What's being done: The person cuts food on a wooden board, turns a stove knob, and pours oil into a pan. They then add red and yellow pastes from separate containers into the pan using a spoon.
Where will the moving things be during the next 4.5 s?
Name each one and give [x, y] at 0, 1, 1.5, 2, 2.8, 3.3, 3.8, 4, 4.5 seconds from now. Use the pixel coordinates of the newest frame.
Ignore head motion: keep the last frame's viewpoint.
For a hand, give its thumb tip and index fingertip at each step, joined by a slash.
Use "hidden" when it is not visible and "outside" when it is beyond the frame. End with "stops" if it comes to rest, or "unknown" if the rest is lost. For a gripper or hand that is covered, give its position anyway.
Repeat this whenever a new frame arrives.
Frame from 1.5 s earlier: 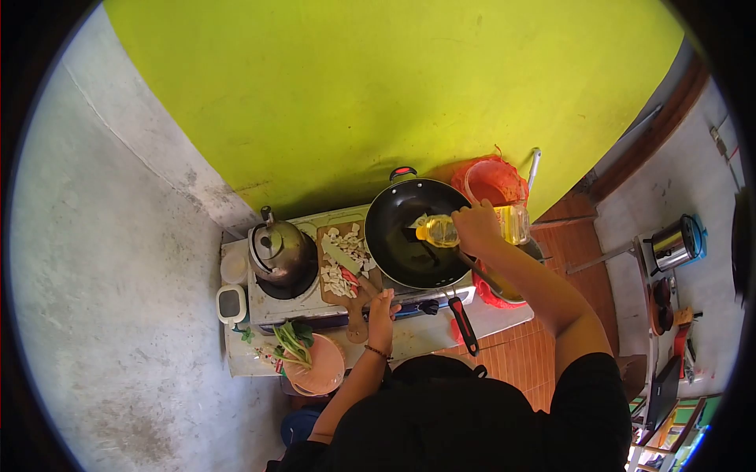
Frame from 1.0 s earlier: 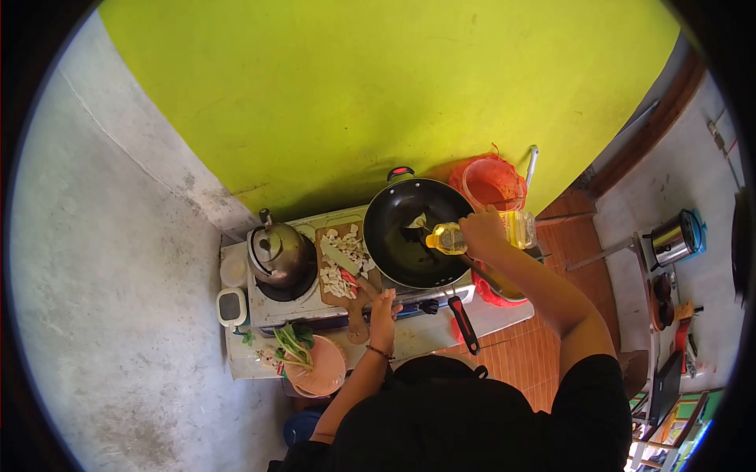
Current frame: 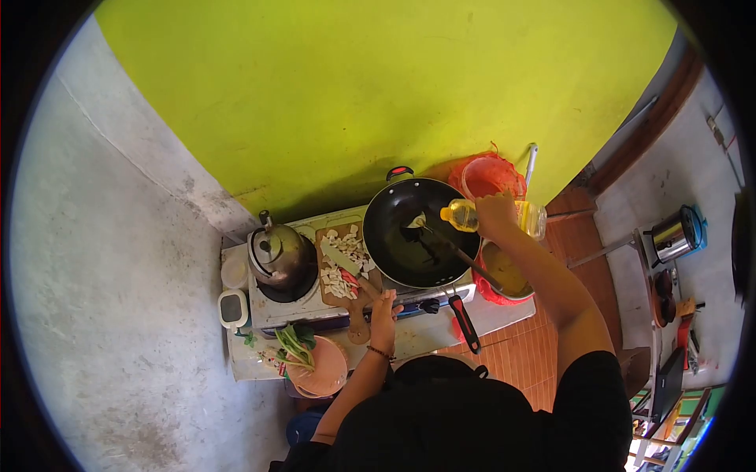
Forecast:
clear cooking oil bottle with yellow cap: [494, 217] [474, 235] [470, 233] [452, 261] [275, 355] [226, 369] [241, 360] [239, 349] [231, 347]
right hand: [486, 222]/[483, 208] [470, 247]/[475, 228] [465, 265]/[486, 228] [441, 288]/[451, 249] [264, 394]/[246, 358] [217, 387]/[186, 365] [231, 369]/[208, 357] [232, 361]/[210, 343] [232, 356]/[219, 341]

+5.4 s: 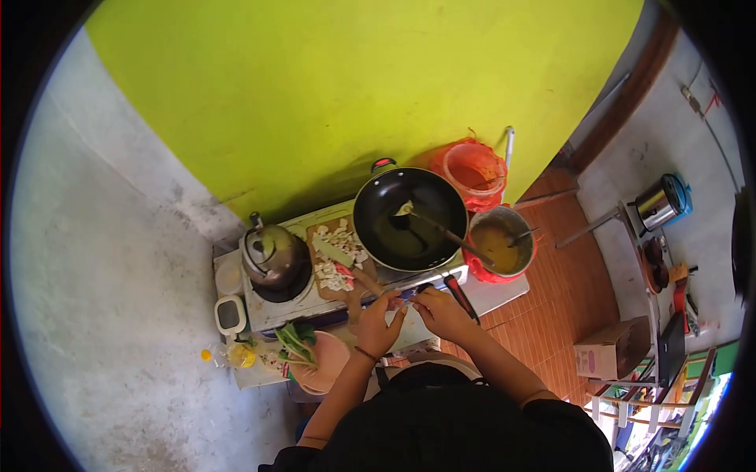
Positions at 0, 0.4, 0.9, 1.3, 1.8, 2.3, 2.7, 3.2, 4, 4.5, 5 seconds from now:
small ladle coated in red paste: [488, 182] [488, 182] [488, 182] [488, 182] [488, 182] [488, 182] [488, 182] [473, 178] [490, 173] [489, 176] [481, 177]
left hand: [405, 308]/[398, 292] [448, 290]/[440, 283] [467, 274]/[461, 267] [482, 273]/[475, 266] [489, 273]/[482, 264] [493, 221]/[487, 213] [485, 226]/[479, 217] [489, 230]/[482, 223] [510, 211]/[504, 198] [504, 221]/[494, 202] [501, 223]/[491, 203]
right hand: [417, 306]/[412, 300] [458, 285]/[455, 280] [489, 270]/[490, 267] [502, 278]/[502, 272] [502, 278]/[500, 273] [513, 190]/[515, 186] [495, 177]/[499, 174] [474, 173]/[475, 171] [497, 174]/[493, 167] [491, 171]/[490, 174] [487, 177]/[486, 174]

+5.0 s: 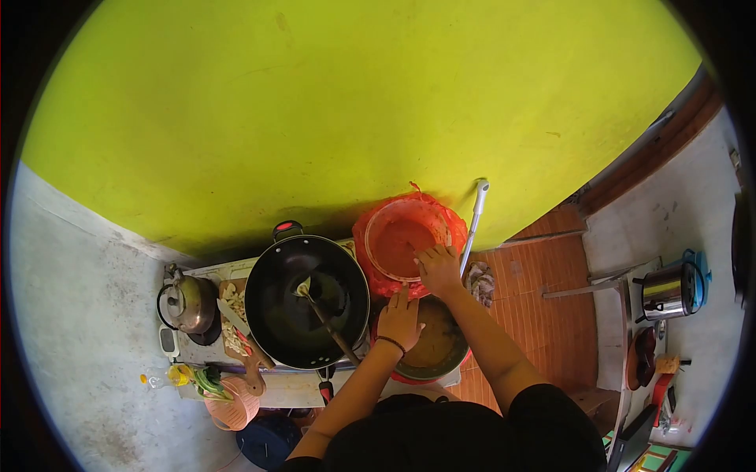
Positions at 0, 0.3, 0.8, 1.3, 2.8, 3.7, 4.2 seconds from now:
small ladle coated in red paste: [417, 251] [422, 260] [432, 265] [432, 263] [330, 325] [345, 320] [421, 262]
left hand: [420, 326]/[415, 298] [421, 330]/[417, 302] [420, 336]/[416, 309] [420, 342]/[416, 315] [340, 386]/[334, 367] [350, 379]/[344, 360] [401, 351]/[393, 327]
right hand: [417, 261]/[418, 255] [424, 259]/[425, 256] [454, 263]/[450, 260] [460, 268]/[456, 264] [346, 336]/[345, 327] [377, 338]/[376, 328] [446, 278]/[446, 271]

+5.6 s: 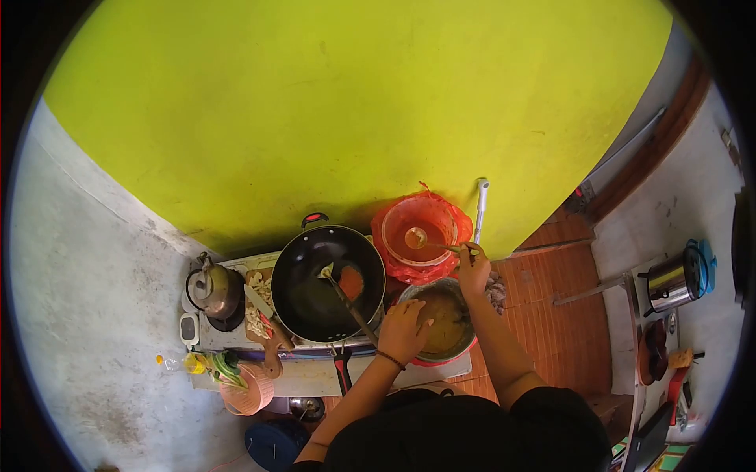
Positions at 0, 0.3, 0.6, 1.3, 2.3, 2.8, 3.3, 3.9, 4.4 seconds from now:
small ladle coated in red paste: [437, 245] [398, 252] [377, 267] [436, 252] stops
light green plastic spoon: hidden hidden hidden hidden [459, 319] [452, 318] [443, 320] [434, 323] [424, 323]
left hand: [429, 322]/[422, 302] [426, 329]/[420, 311] [409, 335]/[403, 317] [423, 334]/[418, 313] [447, 350]/[445, 331] [446, 353]/[443, 334] [446, 352]/[443, 333] [443, 362]/[444, 343] [440, 370]/[441, 349]
right hand: [463, 246]/[461, 245] [427, 268]/[426, 259] [405, 289]/[401, 278] [443, 256]/[449, 253] [465, 321]/[466, 321] [457, 325]/[457, 322] [450, 333]/[453, 328] [442, 329]/[441, 324] [440, 333]/[437, 331]

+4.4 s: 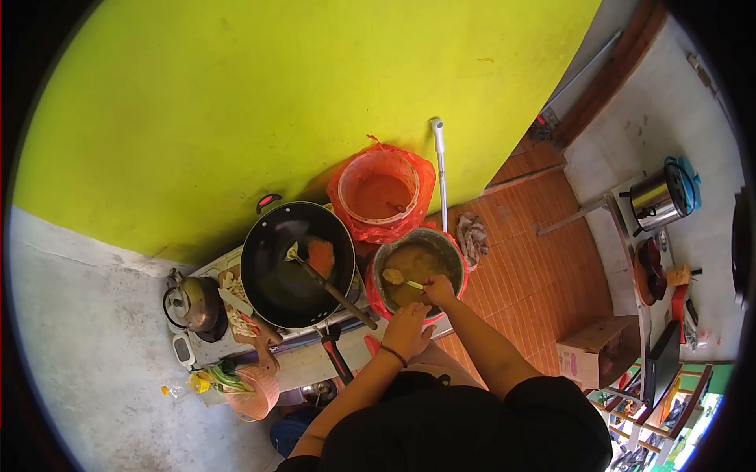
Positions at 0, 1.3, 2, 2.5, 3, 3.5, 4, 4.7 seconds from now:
light green plastic spoon: [406, 281] [347, 258] [354, 252] [442, 272] [415, 276] [407, 287] [396, 299] [402, 288]
left hand: [433, 329]/[428, 307] [397, 341]/[389, 326] [398, 341]/[392, 321] [432, 337]/[427, 315] [436, 338]/[432, 317] [431, 346]/[429, 326] [427, 356]/[424, 337] [415, 340]/[409, 322]
right hand: [425, 288]/[422, 286] [368, 259]/[367, 256] [377, 262]/[370, 259] [445, 274]/[447, 269] [423, 283]/[420, 277] [416, 292]/[414, 288] [408, 312]/[410, 304] [422, 304]/[418, 299]

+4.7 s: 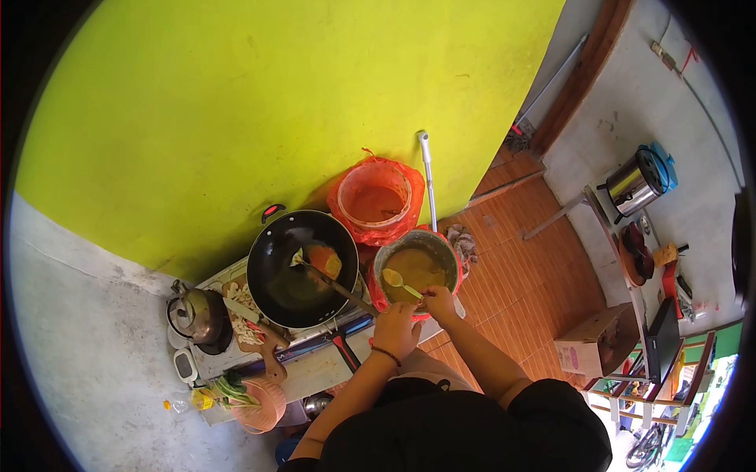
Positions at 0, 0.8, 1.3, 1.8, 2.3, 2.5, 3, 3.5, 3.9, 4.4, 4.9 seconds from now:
light green plastic spoon: [403, 284] [343, 266] [376, 255] [410, 263] [438, 270] [437, 267] [434, 274] [432, 272] [427, 272] [423, 260] [419, 265]
left hand: [422, 323]/[415, 307] [373, 316]/[362, 304] [395, 302]/[385, 288] [435, 301]/[427, 287] [432, 305]/[428, 291] [430, 304]/[426, 289] [435, 309]/[430, 294] [446, 317]/[441, 301] [445, 319]/[440, 303] [442, 317]/[434, 301] [427, 311]/[421, 295]
right hand: [423, 298]/[418, 295] [365, 278]/[361, 272] [399, 268]/[392, 263] [443, 273]/[446, 268] [440, 279]/[442, 279] [445, 279]/[447, 277] [447, 282]/[448, 280] [443, 277]/[445, 277] [432, 278]/[430, 276] [434, 270]/[431, 265] [439, 277]/[433, 273]

